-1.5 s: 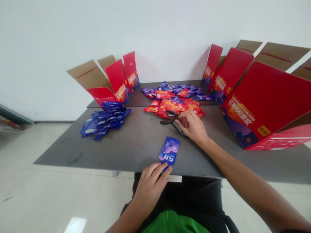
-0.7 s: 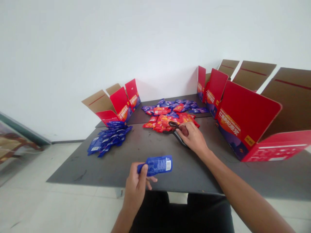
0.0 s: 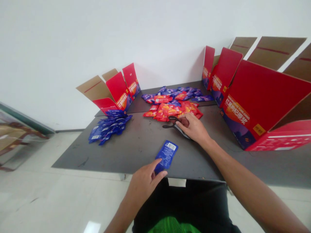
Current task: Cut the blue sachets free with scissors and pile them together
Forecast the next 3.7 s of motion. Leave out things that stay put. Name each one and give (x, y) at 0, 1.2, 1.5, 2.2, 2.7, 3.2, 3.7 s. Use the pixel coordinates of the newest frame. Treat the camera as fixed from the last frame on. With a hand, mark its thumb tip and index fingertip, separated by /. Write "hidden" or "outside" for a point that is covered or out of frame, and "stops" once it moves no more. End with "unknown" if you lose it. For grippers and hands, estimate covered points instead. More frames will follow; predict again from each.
black and brown hand tool with loop handles: (181, 125) (155, 160) (167, 134) (157, 146) (174, 125) (182, 124) (183, 125)
blue sachet: (166, 156) (169, 145) (166, 155) (164, 159) (166, 155) (164, 163) (101, 156)
left hand: (164, 171)/(160, 161) (160, 181)/(165, 173) (160, 180)/(165, 172) (160, 179)/(165, 172) (163, 181)/(166, 171) (161, 181)/(164, 175) (85, 156)/(86, 158)
right hand: (177, 123)/(180, 121) (154, 159)/(153, 154) (165, 134)/(166, 131) (156, 146)/(156, 142) (172, 123)/(173, 119) (178, 123)/(182, 120) (179, 124)/(183, 121)

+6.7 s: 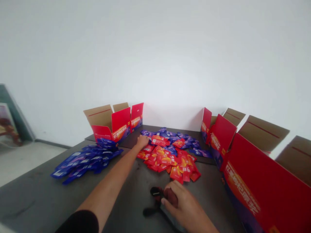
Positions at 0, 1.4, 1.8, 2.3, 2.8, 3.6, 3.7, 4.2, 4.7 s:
black and brown hand tool with loop handles: (167, 201) (167, 205) (170, 202) (172, 200) (173, 208) (143, 216) outside outside outside
blue sachet: hidden (150, 134) (143, 143) outside outside outside (150, 216) stops
right hand: (166, 201)/(167, 198) (165, 206)/(166, 199) (166, 200)/(168, 197) (167, 200)/(170, 197) (168, 204)/(173, 198) (136, 223)/(140, 210) outside outside outside/(130, 232)

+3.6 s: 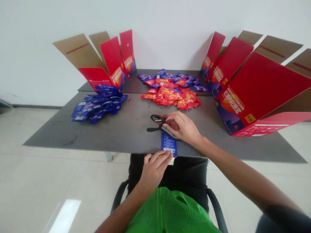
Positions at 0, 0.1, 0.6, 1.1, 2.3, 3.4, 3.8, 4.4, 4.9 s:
black and brown hand tool with loop handles: (168, 126) (163, 143) (163, 144) (163, 143) (163, 141) (192, 112) (193, 112) (181, 120) (172, 115)
blue sachet: (169, 143) (169, 127) (168, 126) (169, 126) (169, 126) (168, 139) (177, 132) (171, 135) (171, 134)
left hand: (168, 163)/(173, 156) (168, 163)/(173, 157) (168, 161)/(173, 154) (167, 159)/(173, 154) (168, 159)/(172, 154) (173, 128)/(172, 121) (175, 138)/(178, 140) (175, 161)/(177, 150) (171, 157)/(176, 150)
right hand: (165, 129)/(164, 124) (162, 140)/(161, 135) (161, 141)/(161, 136) (162, 139)/(161, 133) (160, 140)/(159, 136) (190, 110)/(191, 108) (191, 109)/(193, 108) (177, 121)/(179, 117) (168, 117)/(170, 114)

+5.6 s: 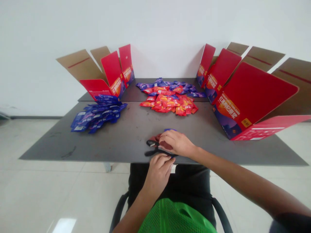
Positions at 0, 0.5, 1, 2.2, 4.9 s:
black and brown hand tool with loop handles: (162, 146) (165, 138) (172, 118) (185, 115) hidden
blue sachet: (170, 131) (169, 150) (170, 142) (77, 137) (80, 119)
left hand: (172, 165)/(176, 159) (171, 164)/(176, 160) (174, 165)/(176, 158) (69, 145)/(67, 145) (86, 122)/(84, 121)
right hand: (162, 142)/(161, 138) (163, 139)/(163, 134) (170, 117)/(171, 114) (180, 114)/(183, 111) unknown

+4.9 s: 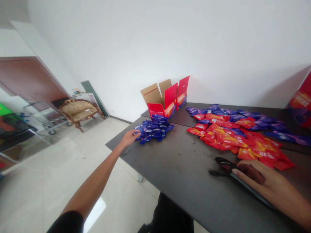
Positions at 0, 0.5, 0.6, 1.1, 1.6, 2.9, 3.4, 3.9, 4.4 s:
black and brown hand tool with loop handles: hidden hidden hidden (244, 175) (244, 175) (240, 177) (240, 177) (243, 177) (256, 174)
blue sachet: (139, 131) (138, 133) (138, 133) (132, 136) (178, 149) (172, 137) stops
blue sachet: hidden hidden hidden hidden hidden hidden (203, 117) (202, 119) (212, 186)
left hand: (141, 134)/(140, 133) (143, 136)/(140, 132) (142, 136)/(140, 131) (135, 139)/(134, 133) (169, 155)/(177, 153) (205, 123)/(202, 123) (205, 125)/(202, 122) (198, 118)/(194, 118) (202, 182)/(197, 172)

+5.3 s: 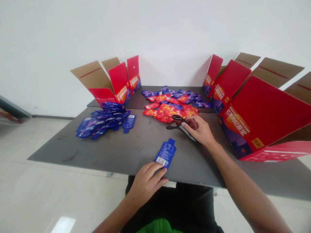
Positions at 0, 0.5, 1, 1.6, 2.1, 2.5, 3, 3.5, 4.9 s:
black and brown hand tool with loop handles: (188, 126) (161, 150) (160, 154) (167, 135) (166, 136) (166, 135) (167, 136) (164, 141) (186, 124)
blue sachet: (165, 155) (163, 160) (161, 163) (165, 155) (165, 156) (165, 154) (165, 155) (164, 157) (168, 165)
right hand: (183, 124)/(186, 122) (158, 151)/(158, 146) (158, 152)/(158, 147) (163, 139)/(164, 136) (162, 138)/(163, 135) (163, 139)/(164, 135) (163, 138)/(165, 135) (162, 142)/(163, 139) (183, 123)/(185, 122)

